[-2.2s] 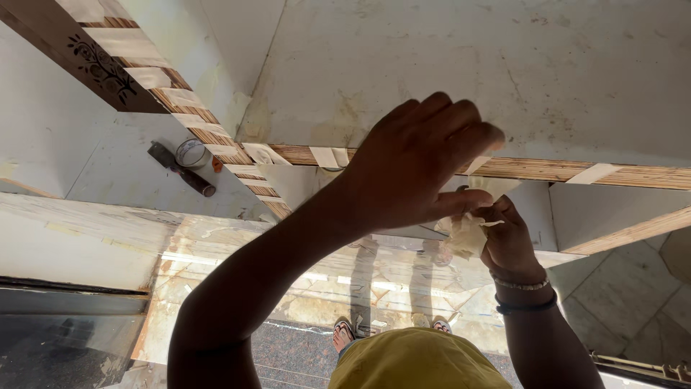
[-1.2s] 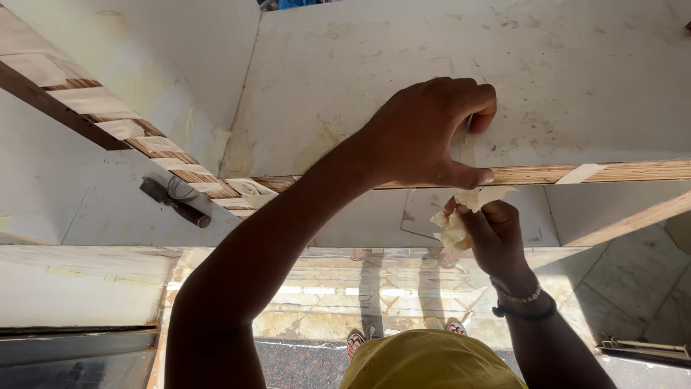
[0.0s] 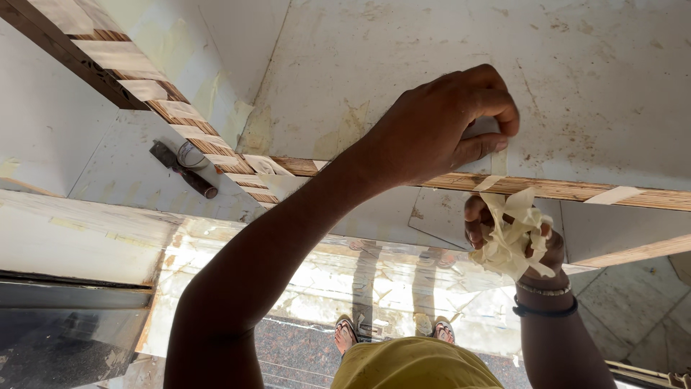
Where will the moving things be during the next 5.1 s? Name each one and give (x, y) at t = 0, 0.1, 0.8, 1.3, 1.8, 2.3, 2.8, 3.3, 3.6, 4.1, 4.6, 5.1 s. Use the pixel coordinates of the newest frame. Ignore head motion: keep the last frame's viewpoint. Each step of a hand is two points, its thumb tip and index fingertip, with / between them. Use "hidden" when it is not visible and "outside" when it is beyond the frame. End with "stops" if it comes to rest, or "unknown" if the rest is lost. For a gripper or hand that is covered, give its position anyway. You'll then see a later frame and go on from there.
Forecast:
crumpled wad of masking tape: (510, 238) (504, 232) (474, 241) (293, 316) (429, 321) (453, 311) (459, 329) (439, 307) (408, 293) (416, 303) (439, 336) (451, 321)
strip of masking tape: (497, 173) (497, 174) (517, 178) (517, 187) (497, 171) (460, 195) (366, 203) hidden hidden hidden hidden hidden
left hand: (507, 147)/(497, 137) (510, 150)/(498, 140) (524, 154)/(507, 143) (526, 154)/(511, 143) (507, 178)/(495, 166) (463, 232)/(457, 225) (348, 211)/(355, 218) (453, 325)/(438, 289) (397, 277)/(402, 279) (409, 286)/(414, 283) (435, 316)/(451, 308) (445, 307)/(459, 292)
right hand: (546, 230)/(480, 207) (533, 219)/(492, 208) (497, 220)/(481, 219) (305, 318)/(309, 315) (438, 294)/(418, 286) (456, 284)/(437, 284) (461, 302)/(445, 302) (446, 313)/(430, 302) (446, 315)/(422, 298) (492, 309)/(479, 288) (449, 313)/(431, 303) (601, 195)/(644, 191)

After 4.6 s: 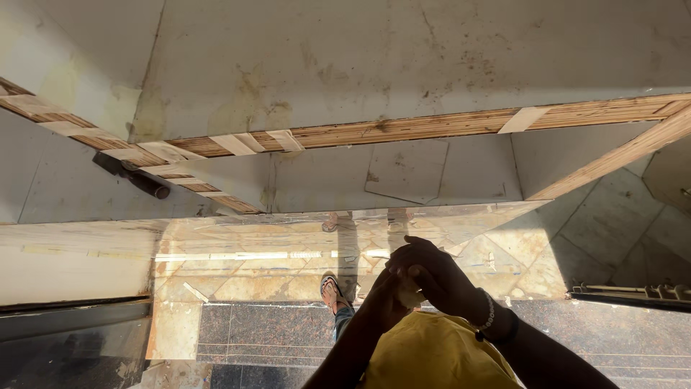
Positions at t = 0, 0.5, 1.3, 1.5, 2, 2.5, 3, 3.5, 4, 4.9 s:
crumpled wad of masking tape: (408, 292) (421, 275) (412, 272) (413, 269) (415, 271) (407, 269) (320, 259) (300, 265) (294, 279) (297, 294)
strip of masking tape: (523, 120) (521, 119) (514, 150) (506, 152) (467, 158) hidden hidden hidden hidden hidden
strip of masking tape: (285, 140) (285, 140) (285, 140) (285, 140) (285, 140) (285, 140) (285, 140) (285, 140) (288, 147) (330, 181)
left hand: (404, 274)/(421, 263) (413, 263)/(427, 246) (404, 255)/(422, 244) (404, 256)/(420, 247) (405, 261)/(420, 246) (399, 250)/(403, 241) (307, 235)/(314, 246) (291, 235)/(296, 247) (286, 248)/(291, 259) (286, 263)/(292, 274)
right hand: (411, 268)/(395, 262) (526, 121)/(563, 108) (535, 175)/(530, 177) (548, 166)/(509, 180) (463, 165)/(454, 175) (421, 270)/(408, 247) (387, 219)/(381, 201) (324, 109)/(340, 99) (318, 120)/(338, 120) (364, 149)/(351, 186)

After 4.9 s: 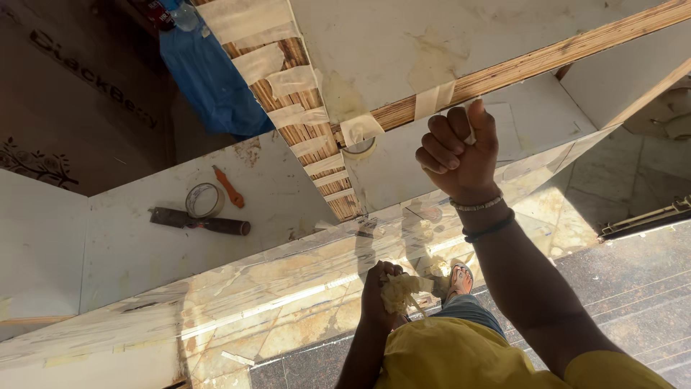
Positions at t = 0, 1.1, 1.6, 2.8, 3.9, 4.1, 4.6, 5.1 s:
crumpled wad of masking tape: (401, 292) (405, 280) (395, 311) (435, 262) (423, 214) (440, 185) (416, 261) (413, 249)
wide strip of masking tape: (426, 103) (426, 103) (426, 103) (426, 103) (446, 155) (442, 141) hidden hidden
left hand: (379, 265)/(388, 275) (373, 249)/(383, 265) (391, 314)/(397, 299) (422, 258)/(429, 252) (411, 208)/(427, 179) (437, 182)/(445, 153) (405, 244)/(412, 252) (401, 238)/(409, 240)
right hand: (485, 101)/(471, 144) (477, 276)/(458, 252) (447, 34)/(448, 26) (442, 36)/(435, 36) (475, 194)/(477, 199) (459, 192)/(463, 188) (472, 203)/(464, 197) (437, 51)/(437, 64)

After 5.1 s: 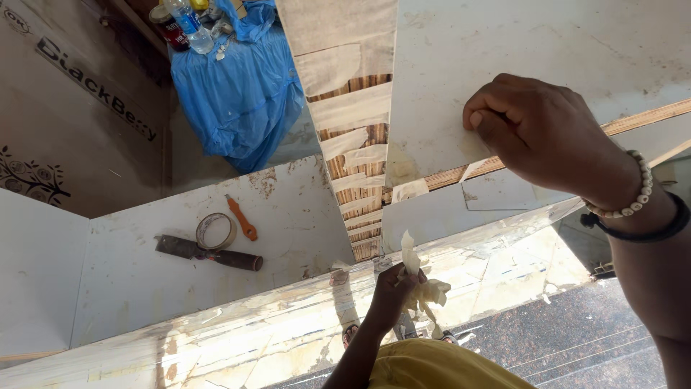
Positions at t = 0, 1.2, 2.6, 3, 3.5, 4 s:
narrow strip of masking tape: (471, 170) (487, 188) hidden hidden hidden hidden
right hand: (480, 118)/(476, 127) (491, 190)/(493, 189) (397, 134)/(400, 121) (396, 135)/(408, 117) (413, 125)/(420, 126) (406, 154)/(408, 143)

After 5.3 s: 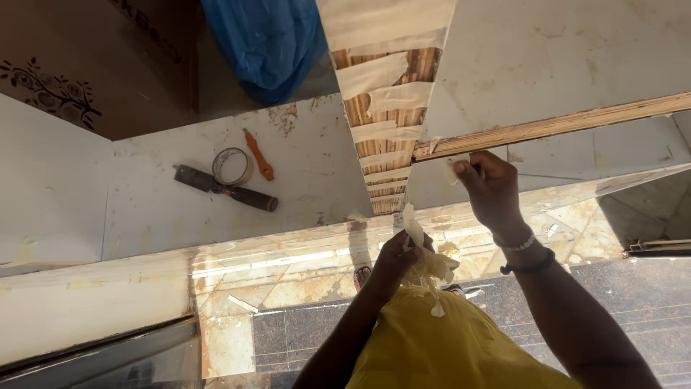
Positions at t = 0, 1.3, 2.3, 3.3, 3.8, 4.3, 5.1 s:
crumpled wad of masking tape: (431, 267) (391, 296) (431, 245) (416, 278) (416, 278) (450, 259) (413, 279)
left hand: (419, 250)/(427, 242) (378, 281)/(389, 281) (420, 215)/(428, 218) (403, 270)/(404, 249) (395, 258)/(412, 265) (446, 224)/(453, 229) (403, 263)/(401, 250)
right hand: (455, 175)/(456, 181) (429, 194)/(440, 191) (447, 233)/(441, 228) (457, 186)/(458, 187) (450, 189)/(454, 187) (460, 238)/(458, 233) (502, 175)/(495, 165)

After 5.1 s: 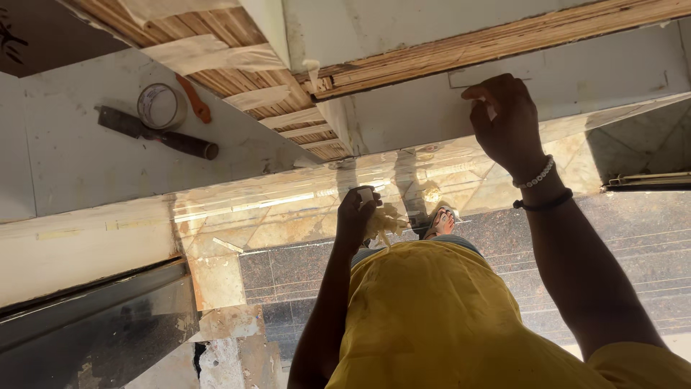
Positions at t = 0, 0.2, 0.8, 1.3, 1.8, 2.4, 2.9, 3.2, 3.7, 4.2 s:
crumpled wad of masking tape: (383, 220) (395, 216) (416, 213) (424, 209) (438, 186) (440, 222) (448, 223) (448, 199) (493, 174) hidden
left hand: (373, 205)/(372, 191) (387, 200)/(386, 179) (414, 191)/(420, 185) (427, 186)/(435, 175) (439, 158)/(446, 158) (428, 217)/(433, 193) (434, 189)/(442, 202) (442, 166)/(447, 177) (485, 138)/(492, 145) (471, 189)/(462, 199)
right hand: (479, 107)/(472, 95) (463, 114)/(460, 107) (458, 115)/(456, 115) (451, 117)/(456, 119) (455, 175)/(455, 170) (501, 99)/(501, 96) (500, 114)/(501, 104) (493, 100)/(496, 101) (509, 151)/(503, 144) (539, 103)/(541, 100)

